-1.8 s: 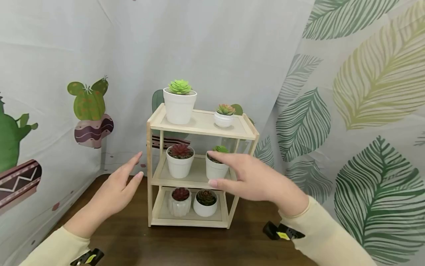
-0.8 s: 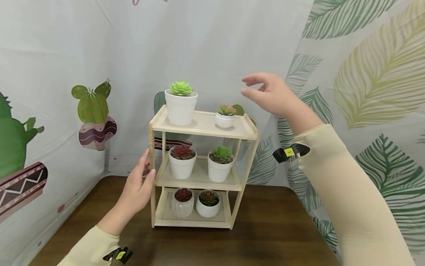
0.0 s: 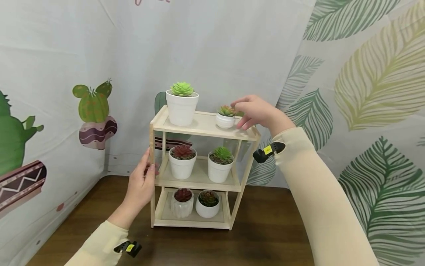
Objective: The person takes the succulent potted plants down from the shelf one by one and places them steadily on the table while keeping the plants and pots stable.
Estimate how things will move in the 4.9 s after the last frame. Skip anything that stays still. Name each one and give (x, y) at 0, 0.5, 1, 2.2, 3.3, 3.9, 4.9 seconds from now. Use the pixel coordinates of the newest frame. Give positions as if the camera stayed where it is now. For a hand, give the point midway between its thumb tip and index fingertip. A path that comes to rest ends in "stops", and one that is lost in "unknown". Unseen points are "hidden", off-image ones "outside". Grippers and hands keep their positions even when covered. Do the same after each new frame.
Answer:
small round white pot with pink-green succulent: (226, 118) (225, 118) (224, 118) (227, 116) (268, 117) (276, 144) (268, 189)
right hand: (229, 107) (227, 109) (226, 112) (229, 110) (268, 112) (276, 139) (268, 185)

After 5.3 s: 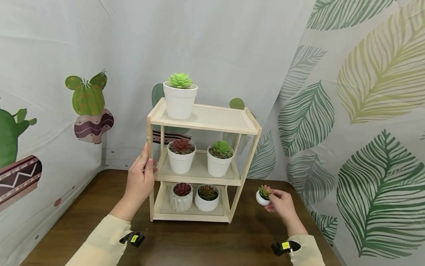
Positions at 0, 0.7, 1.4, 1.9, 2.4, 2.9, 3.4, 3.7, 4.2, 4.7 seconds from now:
small round white pot with pink-green succulent: (264, 196) (260, 210) stops
right hand: (264, 192) (260, 206) (262, 208) (262, 209) (262, 210) (262, 210) (264, 211) (265, 209) (261, 192) (250, 173)

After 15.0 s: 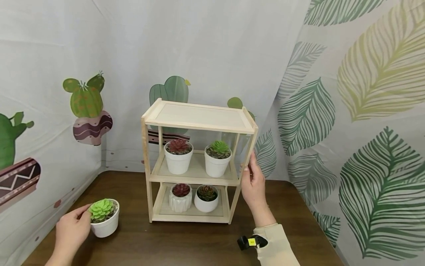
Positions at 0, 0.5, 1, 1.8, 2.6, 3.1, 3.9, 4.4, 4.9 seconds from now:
white tapered pot with pale green rosette succulent: (104, 219) (104, 219) (102, 219) (81, 219) stops
left hand: (84, 206) (86, 207) (84, 208) (83, 197) (120, 168) (137, 160) (144, 157) stops
right hand: (244, 158) (244, 157) (244, 158) (244, 158) (235, 140) (221, 136) (216, 138) (216, 141) (214, 146)

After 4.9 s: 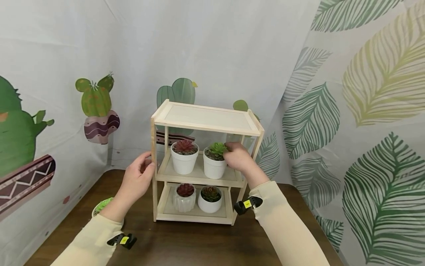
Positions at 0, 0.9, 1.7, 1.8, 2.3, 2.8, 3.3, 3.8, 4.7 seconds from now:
white tapered pot with green succulent and pebbles: (215, 161) (212, 161) (210, 159) (210, 159) (210, 164) (224, 173) (257, 178) (277, 186) (292, 208)
right hand: (219, 148) (215, 151) (214, 149) (214, 148) (213, 150) (228, 156) (261, 163) (282, 173) (297, 199)

